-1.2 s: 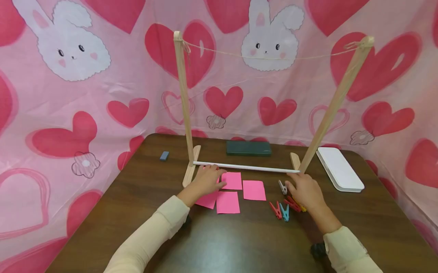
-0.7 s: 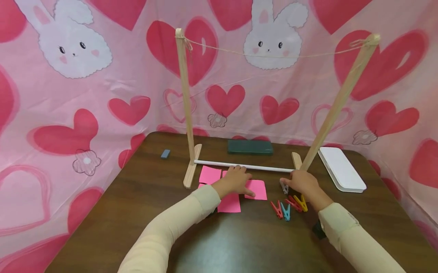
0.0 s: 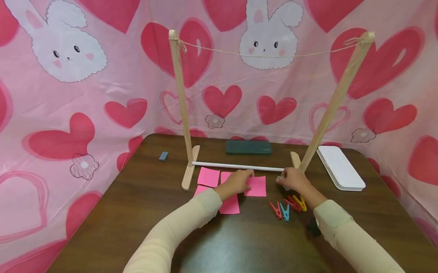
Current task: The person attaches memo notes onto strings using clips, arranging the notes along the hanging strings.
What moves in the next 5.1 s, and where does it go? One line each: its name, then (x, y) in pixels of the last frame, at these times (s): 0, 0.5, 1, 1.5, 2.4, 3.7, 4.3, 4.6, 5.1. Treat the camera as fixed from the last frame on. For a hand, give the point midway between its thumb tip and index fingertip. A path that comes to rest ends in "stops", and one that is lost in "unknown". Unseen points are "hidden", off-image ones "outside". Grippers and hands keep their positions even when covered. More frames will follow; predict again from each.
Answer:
pink memo note: (255, 187) (253, 157) (257, 126) (264, 93) (268, 79) stops
gray clothespin: (280, 179) (283, 148) (281, 100) (279, 51) (274, 55) stops
left hand: (254, 185) (249, 150) (250, 121) (258, 94) (261, 81) (261, 80) (262, 83) (256, 85) (241, 118)
right hand: (281, 181) (283, 150) (281, 95) (283, 35) (274, 41) (272, 42) (274, 41) (283, 33) (305, 62)

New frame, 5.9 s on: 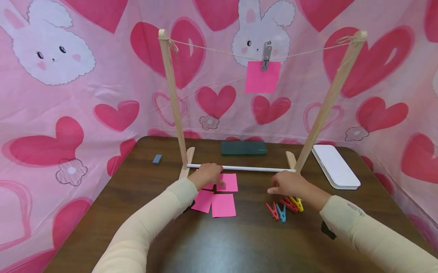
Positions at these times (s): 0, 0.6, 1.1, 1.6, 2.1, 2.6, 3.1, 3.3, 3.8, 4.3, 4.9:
pink memo note: (229, 182) (229, 182) (231, 180) (232, 180) (232, 180) (230, 177) (230, 170) (230, 171) (228, 154) (229, 140) (222, 105)
red clothespin: (272, 211) (272, 211) (272, 211) (274, 213) (269, 211) (266, 208) (262, 201) (262, 199) (261, 182) (256, 148) (248, 93)
left hand: (223, 180) (221, 182) (226, 180) (227, 180) (226, 179) (224, 176) (225, 175) (226, 174) (224, 157) (220, 141) (215, 108)
right hand: (272, 192) (271, 206) (269, 208) (267, 208) (264, 207) (261, 204) (258, 196) (258, 197) (257, 180) (253, 145) (246, 81)

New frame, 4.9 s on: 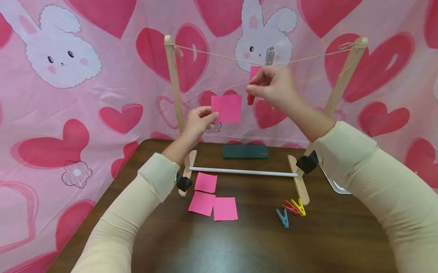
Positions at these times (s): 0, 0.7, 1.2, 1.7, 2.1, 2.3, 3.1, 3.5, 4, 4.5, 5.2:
pink memo note: (227, 108) (230, 84) (233, 78) stops
red clothespin: (251, 96) (241, 52) (237, 55) (238, 58) stops
left hand: (218, 111) (221, 85) (224, 79) (226, 78) (226, 78) (226, 78) (225, 78) (223, 79) (220, 88) (218, 117) (227, 193)
right hand: (249, 85) (238, 36) (233, 39) (234, 44) (235, 46) (234, 46) (235, 44) (235, 42) (244, 18) (261, 50) (275, 183)

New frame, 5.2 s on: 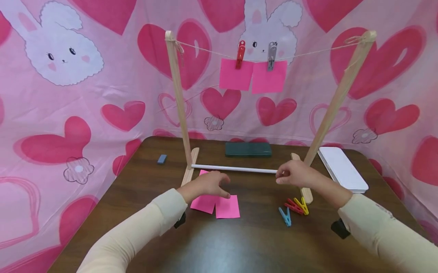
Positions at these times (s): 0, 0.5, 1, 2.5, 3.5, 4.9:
pink memo note: (228, 207) (228, 207) (235, 206) (263, 172) (294, 104) (300, 76)
light blue clothespin: (285, 217) (287, 218) (289, 221) (298, 171) (321, 70) (304, 53)
left hand: (230, 191) (230, 206) (233, 207) (258, 169) (284, 101) (290, 72)
right hand: (277, 182) (290, 215) (282, 216) (297, 168) (326, 55) (307, 34)

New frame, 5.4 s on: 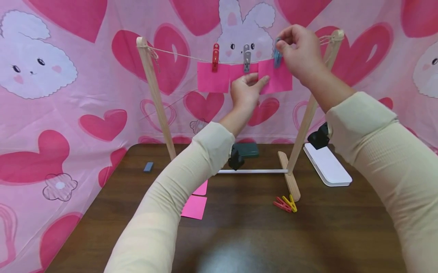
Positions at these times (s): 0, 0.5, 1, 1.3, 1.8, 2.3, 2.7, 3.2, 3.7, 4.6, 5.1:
pink memo note: (202, 188) (202, 188) (202, 188) (202, 188) (202, 188) (202, 188) (202, 188) (186, 183) (174, 179) (175, 110) (170, 81)
red clothespin: (283, 204) (283, 204) (283, 204) (283, 204) (283, 204) (283, 204) (283, 204) (275, 200) (270, 191) (230, 109) (207, 60)
left hand: (266, 72) (265, 74) (260, 89) (255, 108) (228, 147) (197, 180) (188, 186) (187, 186) (187, 177) (170, 105) (161, 76)
right hand: (277, 38) (276, 38) (277, 36) (280, 34) (287, 65) (271, 167) (279, 202) (279, 207) (271, 196) (228, 105) (206, 44)

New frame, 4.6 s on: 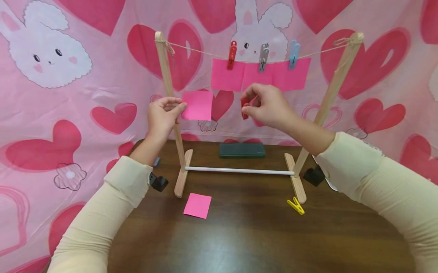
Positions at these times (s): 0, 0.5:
pink memo note: (197, 105) (190, 77)
red clothespin: (245, 108) (225, 57)
left hand: (184, 101) (177, 72)
right hand: (243, 104) (225, 41)

